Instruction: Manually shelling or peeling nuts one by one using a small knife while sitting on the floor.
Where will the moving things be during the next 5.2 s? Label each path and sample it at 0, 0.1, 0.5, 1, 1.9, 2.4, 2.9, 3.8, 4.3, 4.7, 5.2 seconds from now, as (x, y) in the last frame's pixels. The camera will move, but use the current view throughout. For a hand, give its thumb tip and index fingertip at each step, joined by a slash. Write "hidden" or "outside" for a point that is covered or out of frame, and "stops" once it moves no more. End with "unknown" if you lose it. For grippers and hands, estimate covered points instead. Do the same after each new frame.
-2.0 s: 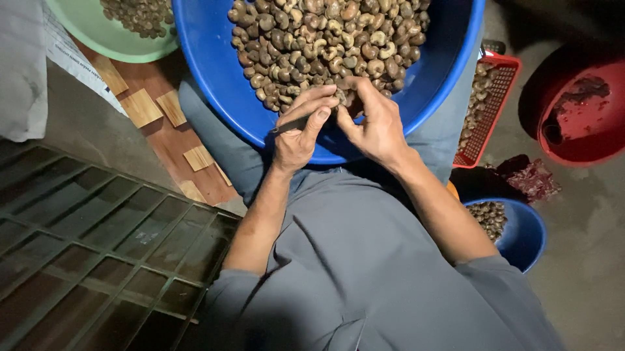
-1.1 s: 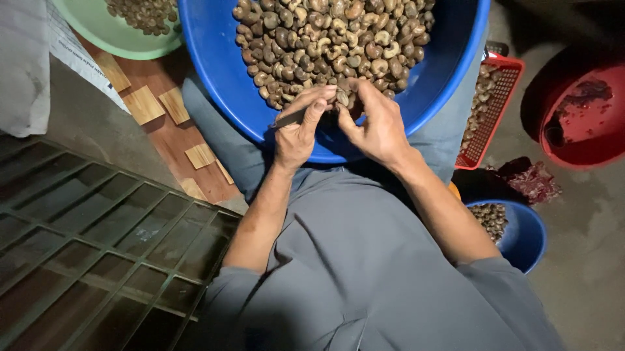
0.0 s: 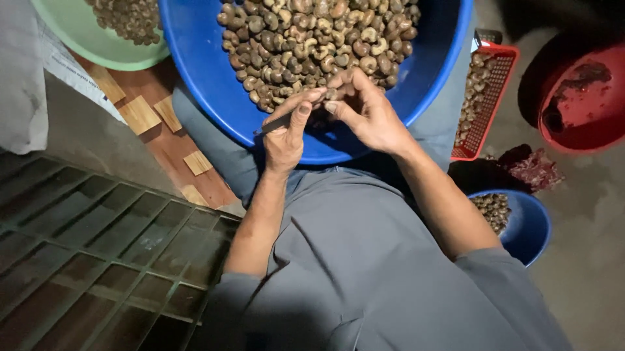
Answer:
small dark knife: (279, 122) (280, 121) (288, 112) (299, 110) (302, 108) (300, 112) (300, 111) (301, 107) (303, 103) (298, 106) (295, 110)
brown cashew nut: (330, 95) (332, 94) (453, 104) hidden hidden hidden hidden hidden hidden hidden hidden
left hand: (304, 103)/(317, 93) (304, 101)/(315, 92) (307, 96)/(318, 86) (314, 93)/(325, 85) (319, 93)/(324, 87) (317, 100)/(321, 92) (316, 100)/(319, 94) (318, 94)/(321, 88) (322, 90)/(327, 82) (317, 94)/(326, 86) (315, 96)/(329, 90)
right hand: (331, 105)/(332, 85) (334, 103)/(335, 84) (449, 104)/(474, 90) (490, 213)/(497, 219) (468, 57)/(499, 35) (462, 48)/(497, 30) (486, 53)/(491, 35) (488, 48)/(497, 34) (525, 13)/(524, 16) (449, 24)/(451, 3) (364, 88)/(364, 81)

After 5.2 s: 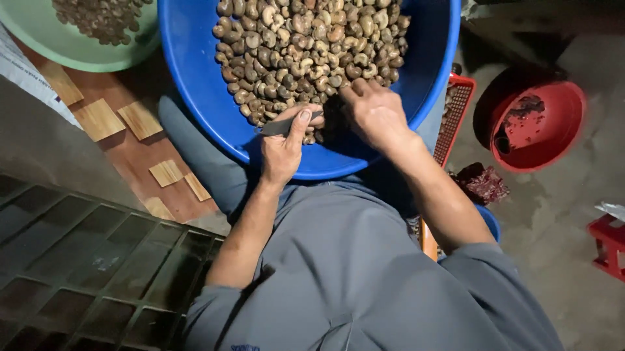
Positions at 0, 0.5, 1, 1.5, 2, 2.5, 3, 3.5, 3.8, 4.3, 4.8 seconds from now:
small dark knife: (284, 126) (286, 121) (289, 122) (299, 127) (299, 127) (296, 125) (295, 123) stops
right hand: (349, 105)/(348, 99) (342, 101)/(342, 96) (329, 119)/(337, 99) (336, 120)/(333, 104) (329, 123)/(328, 106) (330, 118)/(326, 99) (335, 114)/(323, 102) stops

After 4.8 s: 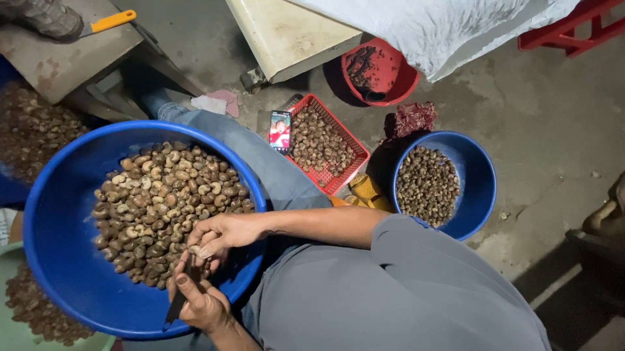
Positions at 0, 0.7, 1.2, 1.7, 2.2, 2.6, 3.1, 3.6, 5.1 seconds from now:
left hand: (179, 278)/(186, 264) (182, 277)/(188, 260) (185, 277)/(192, 260) (185, 281)/(188, 269) (187, 276)/(190, 265) (192, 272)/(193, 263) (192, 273)/(194, 262) (191, 274)/(194, 262) (183, 274)/(186, 260)
right hand: (205, 254)/(193, 251) (207, 253)/(193, 248) (209, 259)/(198, 250) (207, 263)/(197, 250) (213, 258)/(196, 244) (212, 255)/(195, 243) (208, 260)/(194, 248) (209, 257)/(194, 245) (321, 140)/(326, 142)

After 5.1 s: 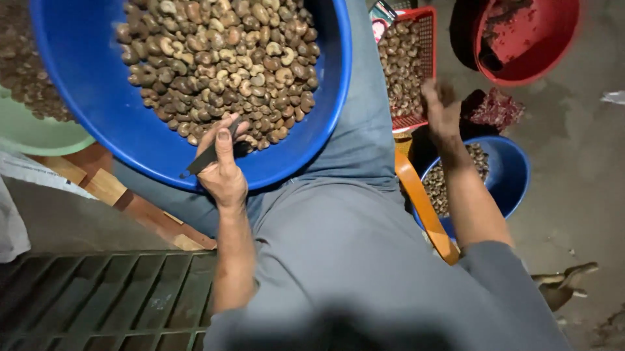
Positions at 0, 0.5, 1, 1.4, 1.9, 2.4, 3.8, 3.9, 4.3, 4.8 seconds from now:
brown cashew nut: hidden hidden hidden hidden (253, 101) (242, 112) (238, 121) stops
right hand: (423, 86)/(424, 92) (452, 154)/(460, 151) (291, 79)/(279, 68) (286, 79)/(279, 65) (260, 106)/(251, 89) (250, 123)/(235, 101) (252, 124)/(240, 114) (252, 123)/(239, 113) (247, 126)/(232, 109) (243, 126)/(231, 107)

